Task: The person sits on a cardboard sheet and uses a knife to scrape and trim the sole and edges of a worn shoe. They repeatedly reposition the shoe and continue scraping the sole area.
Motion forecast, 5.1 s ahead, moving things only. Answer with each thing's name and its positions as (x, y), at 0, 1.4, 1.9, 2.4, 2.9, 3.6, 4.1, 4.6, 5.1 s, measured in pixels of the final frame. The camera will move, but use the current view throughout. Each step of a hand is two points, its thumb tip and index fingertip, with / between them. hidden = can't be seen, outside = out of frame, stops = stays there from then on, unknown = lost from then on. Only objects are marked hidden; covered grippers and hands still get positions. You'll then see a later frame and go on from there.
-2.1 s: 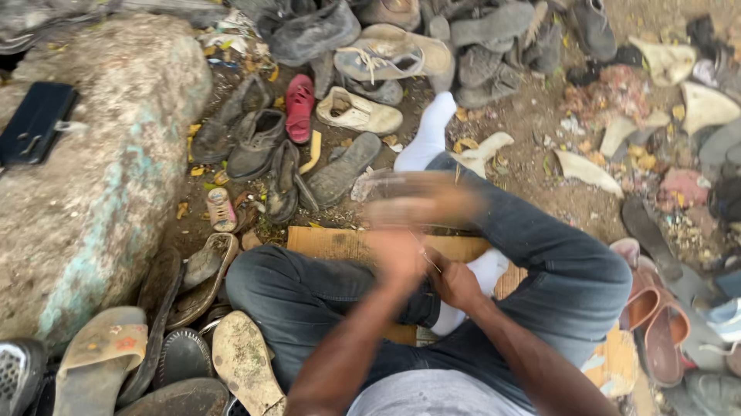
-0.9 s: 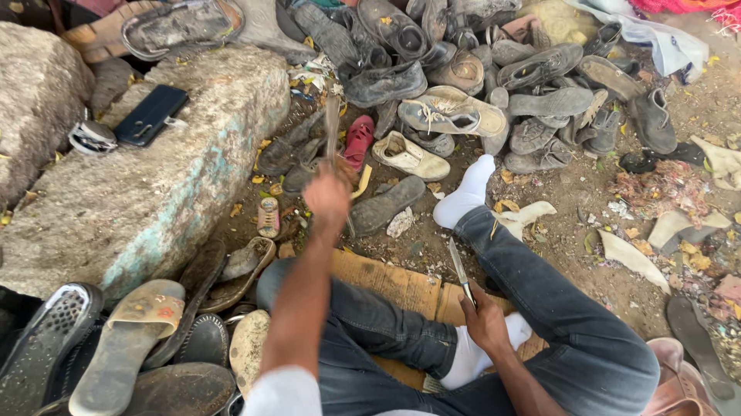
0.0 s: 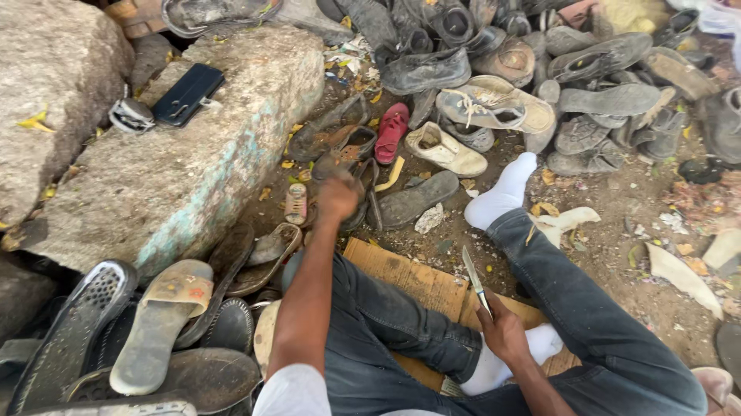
knife with blue-tipped handle: (477, 284) (493, 277) (482, 279) (487, 265) (476, 230) (484, 257) (476, 256) (472, 256) (466, 249)
worn dark shoe with treaded sole: (366, 193) (443, 225) (451, 220) (465, 222) (463, 220) (472, 219) (473, 221) (472, 223) (469, 217)
left hand: (348, 190)/(342, 184) (453, 249)/(448, 249) (455, 242)/(449, 246) (457, 244)/(456, 237) (461, 244)/(460, 238) (465, 235)/(465, 236) (466, 234)/(466, 230) stops
right hand: (478, 307)/(486, 289) (494, 305)/(505, 287) (489, 312)/(496, 293) (491, 285)/(496, 267) (482, 256)/(489, 241) (487, 269)/(488, 262) (478, 272)/(473, 276) (475, 267)/(471, 276) (466, 269)/(463, 277)

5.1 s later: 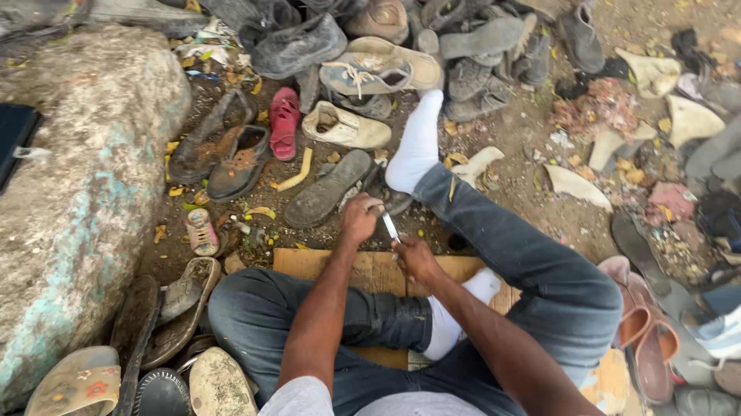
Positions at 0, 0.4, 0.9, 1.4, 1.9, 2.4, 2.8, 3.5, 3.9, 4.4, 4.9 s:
knife with blue-tipped handle: (391, 229) (389, 233) (393, 237) (378, 243) (383, 263) (422, 260) (418, 271) (421, 264) (428, 247) (441, 267) (404, 229)
worn dark shoe with treaded sole: (384, 196) (383, 202) (389, 205) (384, 203) (390, 212) (424, 229) (423, 226) (432, 209) (435, 212) (411, 228) (369, 229)
left hand: (383, 211)/(382, 209) (380, 212)/(380, 209) (384, 214)/(384, 212) (380, 212)/(381, 209) (377, 226)/(376, 221) (426, 240)/(422, 233) (431, 229)/(426, 222) (434, 202)/(432, 198) (413, 224)/(427, 213) (420, 246)/(416, 245) (391, 218)/(384, 217)
right hand: (397, 248)/(396, 257) (394, 244)/(390, 247) (388, 246)/(389, 250) (377, 250)/(375, 255) (383, 277)/(384, 268) (418, 266)/(421, 264) (419, 280)/(425, 273) (415, 263)/(418, 256) (422, 255)/(425, 250) (440, 280)/(440, 271) (405, 235)/(403, 230)

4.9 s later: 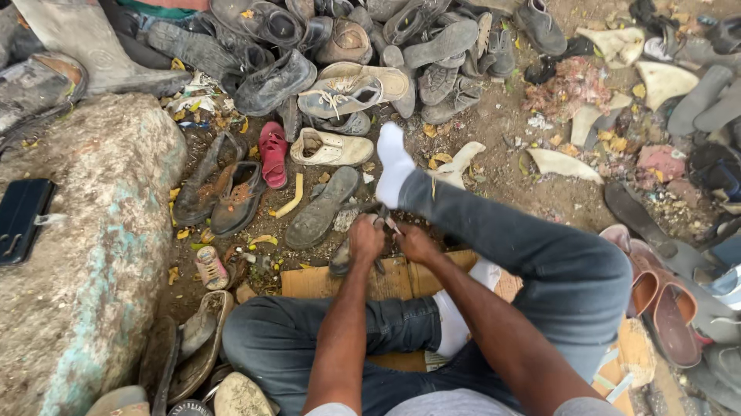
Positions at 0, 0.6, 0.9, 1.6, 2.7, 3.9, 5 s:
knife with blue-tipped handle: (394, 228) (392, 252) (386, 243) (382, 259) (395, 270) (388, 282) (418, 255)
worn dark shoe with treaded sole: (361, 233) (360, 238) (361, 234) (360, 229) (376, 239) (376, 250) (372, 246)
left hand: (380, 220)/(373, 220) (375, 217)/(372, 216) (372, 216)/(368, 214) (361, 217)/(361, 216) (371, 242)/(369, 244) (373, 242)/(371, 245) (369, 249)/(359, 246)
right hand: (395, 233)/(394, 229) (391, 260)/(393, 252) (389, 257)/(390, 254) (388, 277)/(389, 263) (400, 286)/(399, 276) (385, 296)/(388, 297) (412, 286)/(423, 270)

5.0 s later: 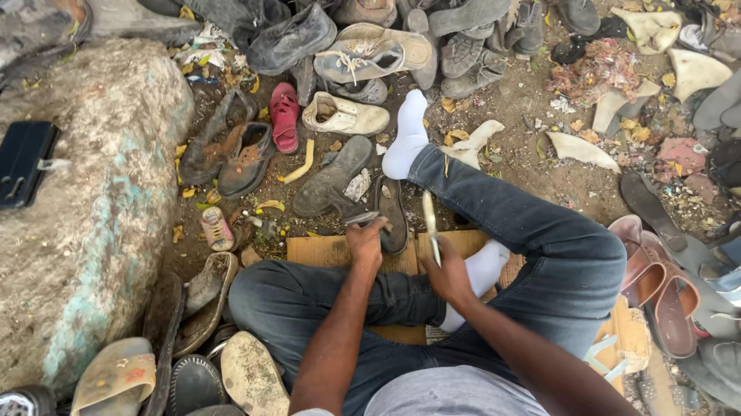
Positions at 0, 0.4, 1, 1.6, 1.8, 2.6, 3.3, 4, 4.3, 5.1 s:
knife with blue-tipped handle: (431, 226) (395, 200) (392, 211) (388, 237) (371, 229) (430, 249) (421, 265) (400, 263) (400, 260) (411, 225)
worn dark shoe with treaded sole: (391, 215) (391, 215) (391, 215) (391, 215) (391, 215) (391, 215) (436, 160) (160, 402) stops
dark shoe upper piece: (353, 213) (346, 209) (344, 208) (345, 212) (344, 218) (325, 263) hidden hidden hidden hidden
grey-soled sandal with tan footbed: (331, 176) (331, 176) (331, 176) (331, 176) (331, 176) (331, 176) (331, 176) (339, 166) (336, 164) (361, 173)
left hand: (380, 218)/(370, 213) (368, 223)/(364, 220) (372, 224)/(364, 225) (368, 231)/(354, 225) (367, 236)/(354, 237) (351, 267)/(326, 262) (432, 192)/(430, 173) (330, 180)/(305, 159) (329, 193)/(312, 168) (353, 191)/(336, 176)
right hand: (422, 257)/(434, 242) (400, 232)/(404, 208) (412, 230)/(410, 221) (399, 246)/(398, 240) (394, 245)/(396, 245) (451, 277)/(447, 257) (427, 275)/(422, 255) (416, 276)/(412, 260) (417, 276)/(414, 258) (426, 245)/(430, 222)

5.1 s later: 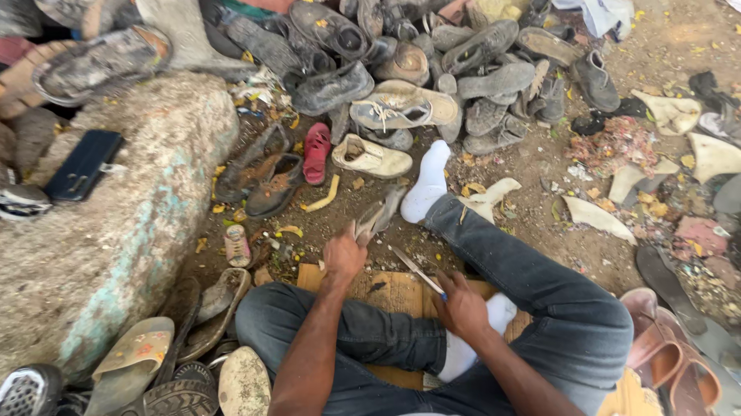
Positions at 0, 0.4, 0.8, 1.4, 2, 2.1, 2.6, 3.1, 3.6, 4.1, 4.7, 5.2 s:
knife with blue-tipped handle: (419, 272) (418, 280) (418, 275) (393, 247) (359, 281) (359, 281) (359, 281) (359, 281) (359, 281) (343, 158) (357, 191) (376, 272)
grey-soled sandal with tan footbed: (377, 217) (392, 212) (400, 203) (342, 209) (390, 231) (401, 232) (374, 242) outside hidden hidden hidden hidden
dark shoe with brown patches: (274, 185) (274, 185) (274, 185) (274, 185) (274, 185) (274, 185) (274, 185) (274, 185) (274, 185) (273, 174) (334, 206) (358, 213)
left hand: (365, 232)/(352, 216) (397, 236)/(388, 210) (390, 221)/(392, 211) (280, 217)/(300, 214) (355, 213)/(349, 203) (366, 221)/(358, 203) (328, 208)/(327, 207) (213, 172)/(209, 176) (324, 197)/(315, 197) (289, 171)/(272, 153) (327, 190)/(317, 202) (333, 225)/(329, 221)
right hand: (431, 293)/(437, 270) (405, 209)/(392, 213) (417, 208)/(400, 208) (412, 274)/(417, 258) (405, 252)/(420, 238) (408, 253)/(422, 240) (421, 248)/(426, 237) (412, 249)/(416, 238) (412, 267)/(413, 254) (406, 245)/(411, 231) (412, 245)/(416, 233) (425, 251)/(420, 243)

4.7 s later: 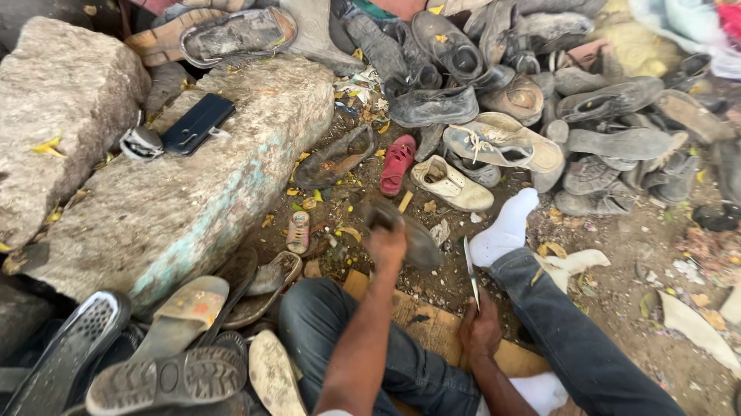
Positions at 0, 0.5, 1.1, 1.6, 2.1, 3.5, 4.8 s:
knife with blue-tipped handle: (472, 275) (474, 377) (440, 401) (447, 333) (458, 308) (476, 321) (485, 363)
dark shoe with brown patches: (402, 232) (423, 248) (444, 260) (450, 265) (448, 264) (452, 264) (464, 284)
left hand: (403, 218)/(388, 226) (398, 254)/(394, 248) (434, 280)/(440, 274) (436, 287)/(437, 285) (434, 288)/(439, 284) (442, 290)/(438, 281) (467, 307)/(466, 300)
right hand: (472, 302)/(480, 290) (484, 313)/(481, 303) (479, 314)/(468, 311) (482, 330)/(476, 307) (463, 315)/(463, 295) (460, 340)/(463, 316) (454, 358)/(458, 347)

